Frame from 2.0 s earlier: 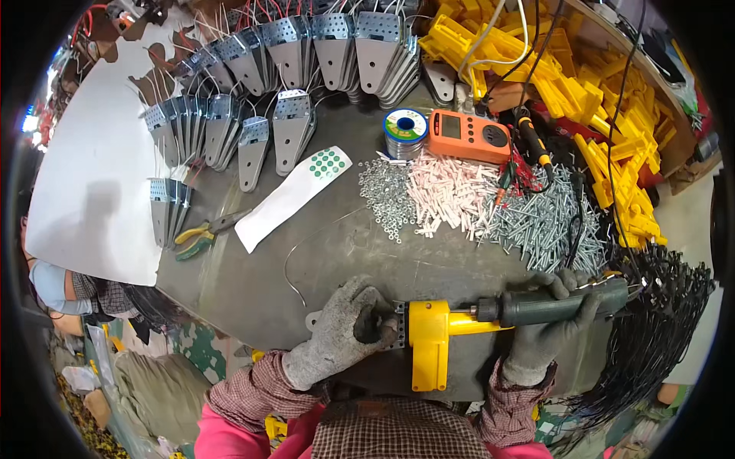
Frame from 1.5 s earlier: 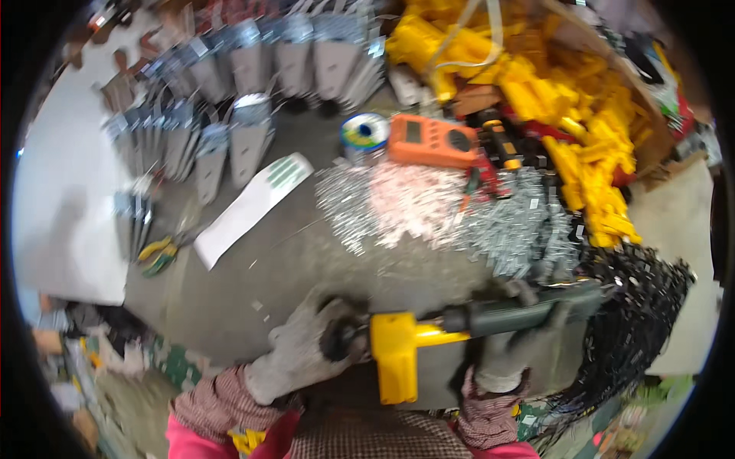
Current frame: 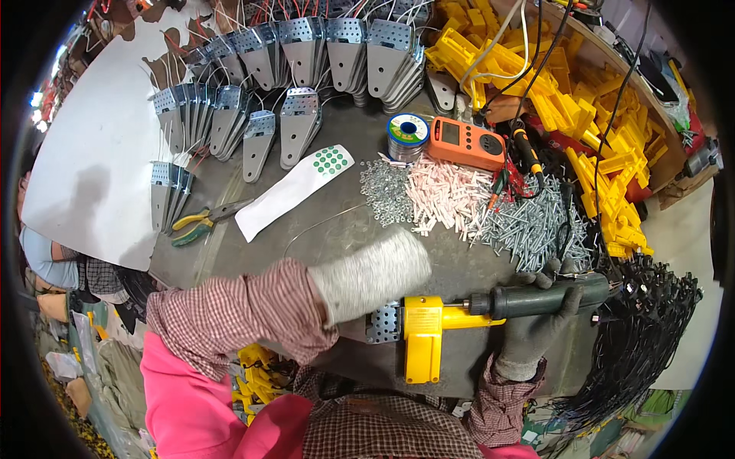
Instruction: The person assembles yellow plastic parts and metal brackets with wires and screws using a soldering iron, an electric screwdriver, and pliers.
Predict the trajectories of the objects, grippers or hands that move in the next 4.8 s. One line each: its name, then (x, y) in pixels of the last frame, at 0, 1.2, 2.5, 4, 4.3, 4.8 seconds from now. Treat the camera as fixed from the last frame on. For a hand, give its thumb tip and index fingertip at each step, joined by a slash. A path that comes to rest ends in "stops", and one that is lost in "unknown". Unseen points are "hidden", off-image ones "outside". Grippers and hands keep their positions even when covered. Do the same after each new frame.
dark green electric screwdriver: (540, 298) (540, 307) (538, 314) hidden hidden hidden
yellow-handled tool with metal plate: (417, 319) (416, 321) (421, 308) (372, 299) stops
white sheet of green stickers: (294, 192) (294, 192) (294, 192) (294, 192) (314, 200) (323, 183)
left hand: (396, 276)/(400, 270) (389, 334)/(382, 307) (374, 321)/(387, 312) (307, 226)/(300, 218) (314, 216)/(293, 177) (325, 180)/(318, 164)
right hand: (577, 289)/(567, 262) (592, 299)/(574, 285) (567, 313)/(545, 296) (535, 136)/(538, 122) (493, 140)/(492, 136) (490, 136)/(491, 131)

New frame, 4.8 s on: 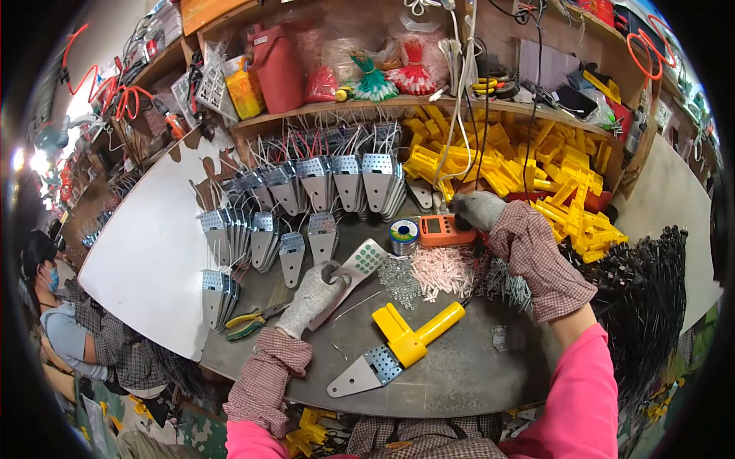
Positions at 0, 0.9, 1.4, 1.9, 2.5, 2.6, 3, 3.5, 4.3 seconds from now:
yellow-handled tool with metal plate: (404, 350) (404, 350) (404, 350) (401, 354) (400, 326) (392, 373) (304, 441) (304, 432) hidden
white sheet of green stickers: (345, 282) (364, 276) (360, 269) (331, 285) stops
metal bracket with white wires: (323, 238) (323, 238) (323, 238) (323, 238) (323, 238) (323, 238) (323, 238) (323, 238) (345, 266)
left hand: (347, 279)/(338, 268) (365, 275)/(362, 263) (356, 279)/(354, 266) (376, 401)/(379, 370) (418, 331)/(414, 318) (412, 365)/(410, 352) (323, 455)/(319, 452) outside (353, 306)/(336, 275)
right hand: (460, 216)/(460, 211) (384, 263)/(384, 248) (375, 273)/(376, 264) (417, 329)/(403, 320) (457, 220)/(454, 202) (468, 221)/(463, 211) (398, 434)/(381, 428) (404, 402)/(397, 402) (393, 414)/(387, 407)

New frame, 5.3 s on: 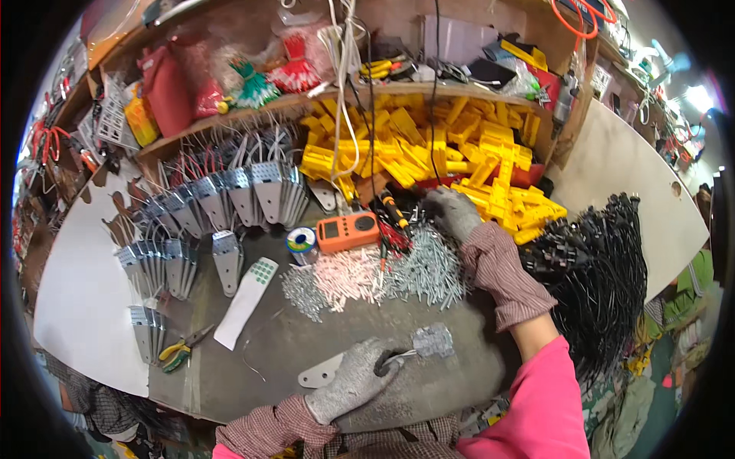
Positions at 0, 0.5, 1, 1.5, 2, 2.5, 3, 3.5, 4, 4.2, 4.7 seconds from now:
metal bracket with white wires: (342, 367) (338, 369) (330, 380) (317, 382) (333, 388) (333, 388) hidden hidden hidden hidden (328, 380)
yellow plastic handle shell: hidden hidden hidden (407, 339) (402, 372) (402, 372) (400, 380) (399, 383) (401, 382) (398, 377) (414, 363)
left hand: (402, 365)/(403, 349) (403, 359)/(398, 350) (389, 391)/(386, 358) (378, 401)/(365, 355) (404, 270)/(404, 266) (419, 320)/(421, 311) (424, 355)/(429, 345) (423, 359)/(429, 347) (386, 384)/(403, 364) (382, 383)/(400, 355) (367, 395)/(360, 340)
right hand: (436, 215)/(429, 205) (436, 315)/(432, 305) (435, 283)/(431, 272) (437, 333)/(438, 319) (452, 278)/(442, 270) (463, 304)/(460, 295) (424, 389)/(418, 382) (433, 390)/(422, 382) (427, 391)/(425, 387) (417, 395)/(412, 387) (427, 385)/(424, 368)

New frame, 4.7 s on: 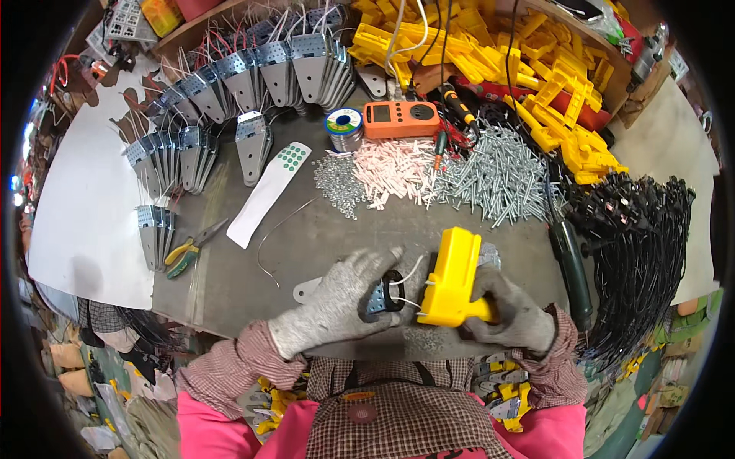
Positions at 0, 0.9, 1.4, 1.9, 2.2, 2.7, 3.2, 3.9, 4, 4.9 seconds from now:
dark green electric screwdriver: (572, 271) (572, 271) (602, 245) (533, 261) (530, 256) (527, 259) (522, 257) (524, 263) stops
yellow plastic handle shell: (452, 287) (410, 281) (427, 284) (418, 288) (413, 279) (412, 287) (418, 286) stops
left hand: (393, 318)/(397, 248) (389, 317)/(382, 273) (403, 320)/(398, 273) (399, 324)/(396, 277) (390, 290)/(386, 257) (369, 223)/(368, 217) (378, 300)/(369, 286) (362, 295)/(373, 265) (361, 296)/(372, 269) (367, 299)/(363, 280)
right hand: (464, 317)/(465, 296) (492, 251)/(504, 221) (624, 253)/(610, 215) (583, 252)/(568, 233) (576, 248)/(567, 214) (572, 249)/(561, 216) (574, 245)/(562, 220) (576, 256)/(566, 215) stops

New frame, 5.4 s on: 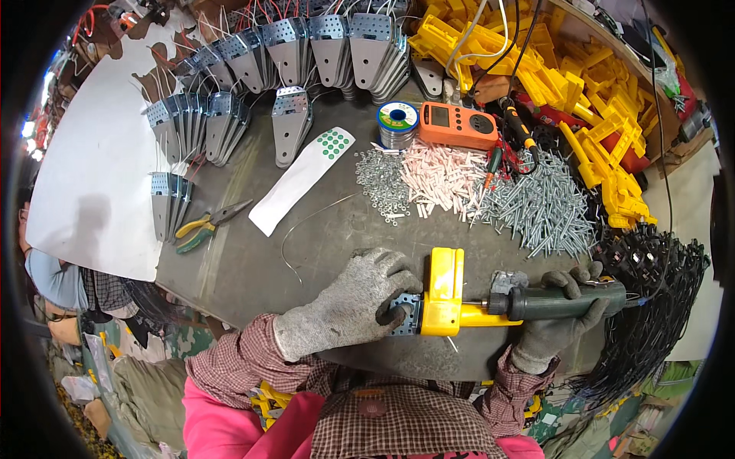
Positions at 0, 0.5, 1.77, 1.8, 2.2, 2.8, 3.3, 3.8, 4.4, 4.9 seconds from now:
dark green electric screwdriver: (558, 302) (558, 302) (557, 304) (556, 304) (557, 305) (567, 309) (560, 321) (556, 318) (554, 327) (588, 303)
left hand: (398, 310)/(415, 286) (403, 316)/(413, 293) (407, 319)/(407, 302) (406, 319)/(407, 301) (399, 321)/(413, 302) (405, 286)/(409, 265) (390, 231)/(391, 221) (404, 330)/(402, 321) (404, 338)/(406, 327) (402, 336)/(409, 303)
right hand: (605, 302)/(598, 267) (601, 300)/(599, 265) (603, 302)/(593, 282) (602, 302)/(592, 282) (605, 301)/(593, 282) (611, 311)/(609, 282) (604, 325)/(602, 293) (602, 318)/(592, 302) (602, 330)/(585, 310) (614, 305)/(596, 270)

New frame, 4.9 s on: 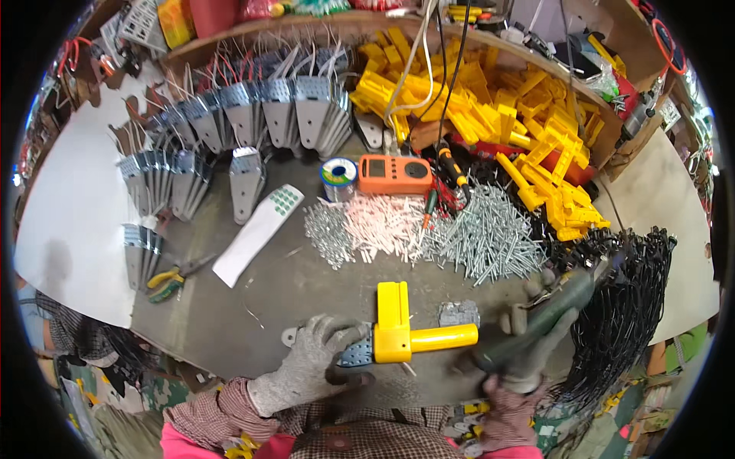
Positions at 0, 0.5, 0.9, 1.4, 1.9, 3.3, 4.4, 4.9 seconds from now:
yellow plastic handle shell: (400, 334) (400, 344) (400, 344) (392, 350) stops
black power cord: hidden hidden hidden hidden (505, 344) (485, 294) (483, 294) (487, 300)
small white wire sleeve: hidden hidden hidden hidden hidden (375, 282) (391, 294) (402, 286)
left hand: (362, 373)/(363, 342) (337, 270)/(348, 254) (323, 260)/(328, 247) (326, 254)/(336, 244) (346, 327)/(350, 318) (379, 290)/(384, 278) (391, 298)/(397, 285) (320, 198)/(315, 190)
right hand: (572, 314)/(548, 287) (455, 345)/(454, 324) (449, 352)/(444, 335) (658, 288)/(667, 276) (541, 267)/(547, 246) (411, 300)/(419, 292) (410, 298)/(413, 297) (421, 282)/(408, 284)

